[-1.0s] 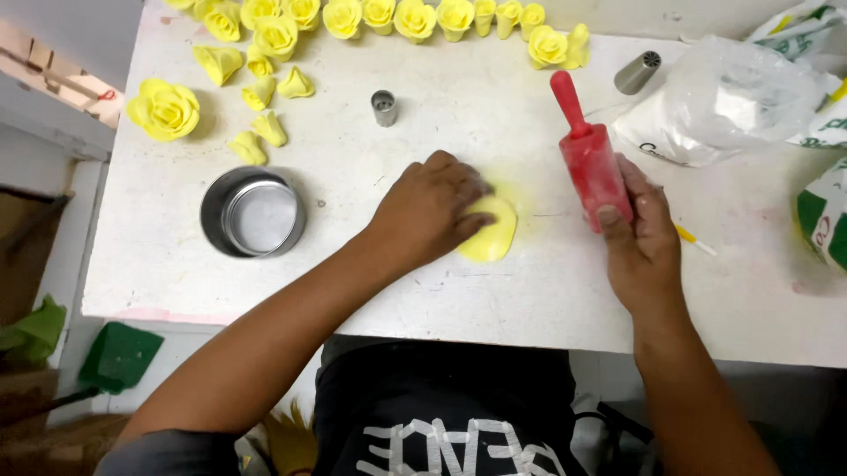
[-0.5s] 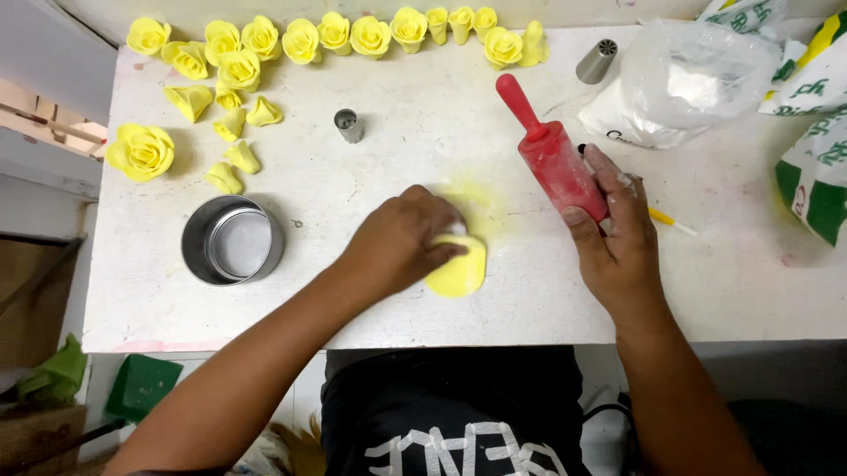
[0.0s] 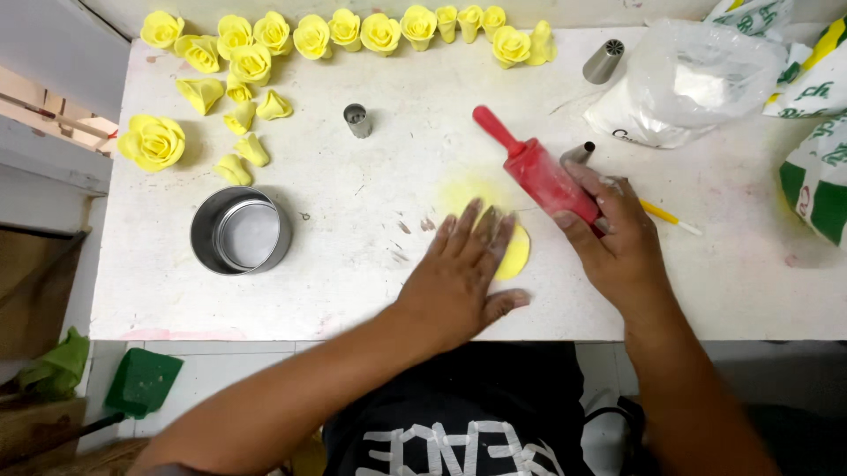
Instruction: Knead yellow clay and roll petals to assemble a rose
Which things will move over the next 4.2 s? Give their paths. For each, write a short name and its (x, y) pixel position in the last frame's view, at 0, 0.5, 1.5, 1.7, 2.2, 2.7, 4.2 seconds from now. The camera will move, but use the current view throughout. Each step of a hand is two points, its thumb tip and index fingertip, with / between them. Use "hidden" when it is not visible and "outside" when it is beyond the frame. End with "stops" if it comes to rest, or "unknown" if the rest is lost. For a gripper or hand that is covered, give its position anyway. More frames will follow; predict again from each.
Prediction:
red rolling pin: (549, 184) (494, 246) (495, 273) (514, 260) (608, 213) (588, 216) (501, 291)
flat yellow clay piece: (503, 247) (481, 244) (481, 244) (481, 244) (486, 258) (482, 202) (497, 258)
left hand: (519, 289)/(504, 212) (470, 190)/(463, 133) (456, 243)/(455, 188) (449, 221)/(452, 177) (480, 229)/(485, 191) (490, 246)/(478, 172) (459, 265)/(469, 211)
right hand: (564, 215)/(578, 163) (521, 249)/(515, 226) (508, 299)/(507, 236) (527, 295)/(537, 252) (601, 251)/(634, 203) (586, 256)/(619, 206) (519, 321)/(526, 267)

